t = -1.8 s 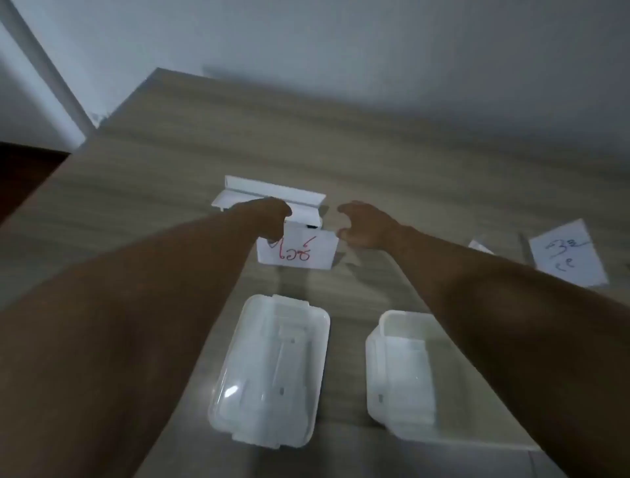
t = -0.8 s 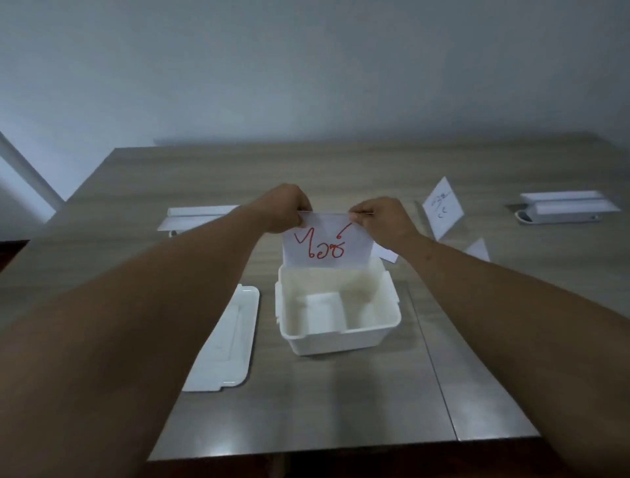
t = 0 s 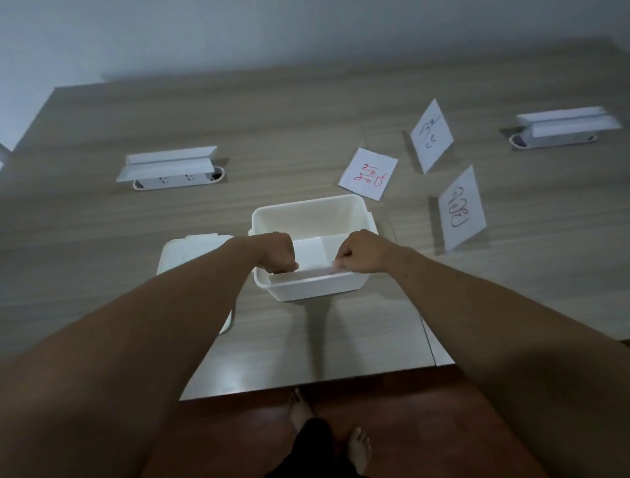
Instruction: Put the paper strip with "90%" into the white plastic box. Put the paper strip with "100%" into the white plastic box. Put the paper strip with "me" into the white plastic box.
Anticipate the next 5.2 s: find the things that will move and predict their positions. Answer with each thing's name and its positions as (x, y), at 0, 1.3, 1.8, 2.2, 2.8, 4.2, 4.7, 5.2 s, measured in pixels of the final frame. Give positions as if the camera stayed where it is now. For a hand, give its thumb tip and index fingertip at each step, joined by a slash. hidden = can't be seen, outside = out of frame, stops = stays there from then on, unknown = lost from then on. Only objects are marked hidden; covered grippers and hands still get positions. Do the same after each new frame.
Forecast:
paper name card with red writing (ไอซ์): (309, 273) hidden (331, 272) hidden hidden hidden hidden hidden
paper name card with red writing (จอย): (462, 208) (464, 201) (369, 168) (312, 236) (327, 272) hidden (348, 260) hidden
paper name card with dark blue writing: (431, 135) (431, 135) (431, 135) (431, 135) (431, 135) (430, 122) (411, 114) (313, 198)
left hand: (293, 264)/(278, 274) (439, 182)/(426, 161) (352, 148)/(348, 141) (279, 226)/(283, 222) (303, 260)/(286, 279) (425, 109)/(415, 80) (404, 79)/(398, 74) (275, 184)/(269, 177)
right hand: (336, 262)/(343, 268) (491, 203)/(490, 205) (403, 154)/(398, 156) (342, 220)/(335, 215) (356, 253)/(355, 258) (468, 123)/(458, 120) (457, 92)/(449, 88) (342, 169)/(336, 162)

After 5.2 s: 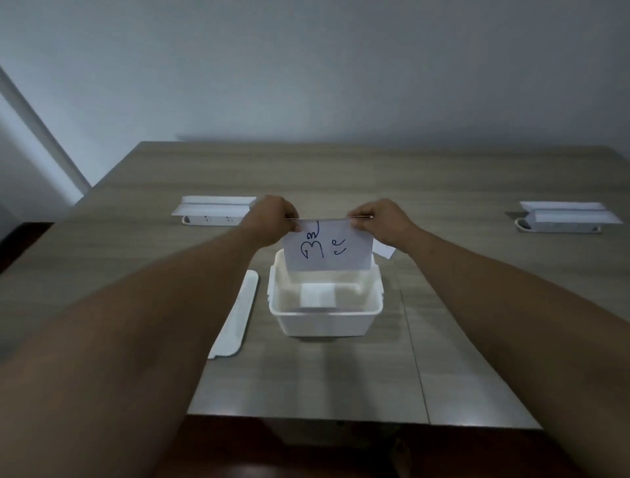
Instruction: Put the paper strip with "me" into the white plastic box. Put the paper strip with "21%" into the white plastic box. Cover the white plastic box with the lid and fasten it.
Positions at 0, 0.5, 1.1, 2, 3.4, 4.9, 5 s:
paper name card with dark blue writing: (328, 244) (320, 304) (330, 315) (330, 315) (330, 315) hidden hidden
paper name card with red writing (มิ้น): (384, 248) (384, 248) (384, 248) (384, 233) (325, 237) (315, 307) (315, 307)
left hand: (299, 227)/(295, 222) (282, 301)/(287, 303) (314, 252)/(308, 257) (365, 227)/(357, 229) (295, 196)/(287, 228) (172, 280)/(173, 289) (168, 294)/(171, 304)
right hand: (353, 223)/(350, 217) (348, 301)/(346, 304) (386, 264)/(381, 261) (430, 231)/(427, 227) (360, 224)/(363, 232) (247, 255)/(249, 255) (240, 270)/(239, 271)

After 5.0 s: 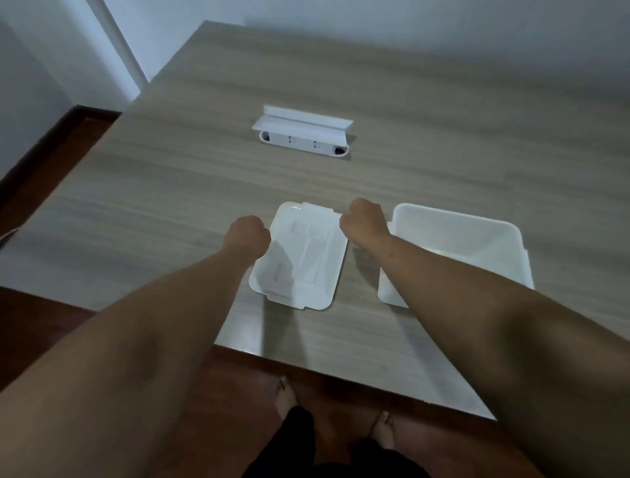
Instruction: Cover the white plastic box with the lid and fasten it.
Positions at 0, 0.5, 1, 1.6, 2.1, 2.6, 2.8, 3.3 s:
white plastic box lid: (300, 255) (318, 261) (338, 185) (484, 163) (439, 183) (413, 234) (407, 246) (410, 250)
left hand: (260, 233)/(261, 243) (256, 252)/(260, 258) (258, 187)/(272, 191) (494, 171)/(480, 165) (471, 183)/(459, 168) (416, 226)/(391, 237) (405, 236)/(383, 244) (402, 239)/(395, 242)
right hand: (350, 222)/(351, 223) (338, 252)/(348, 249) (373, 173)/(373, 176) (616, 170)/(580, 179) (590, 200)/(571, 214) (533, 238)/(521, 246) (519, 245)/(509, 253) (507, 238)/(500, 248)

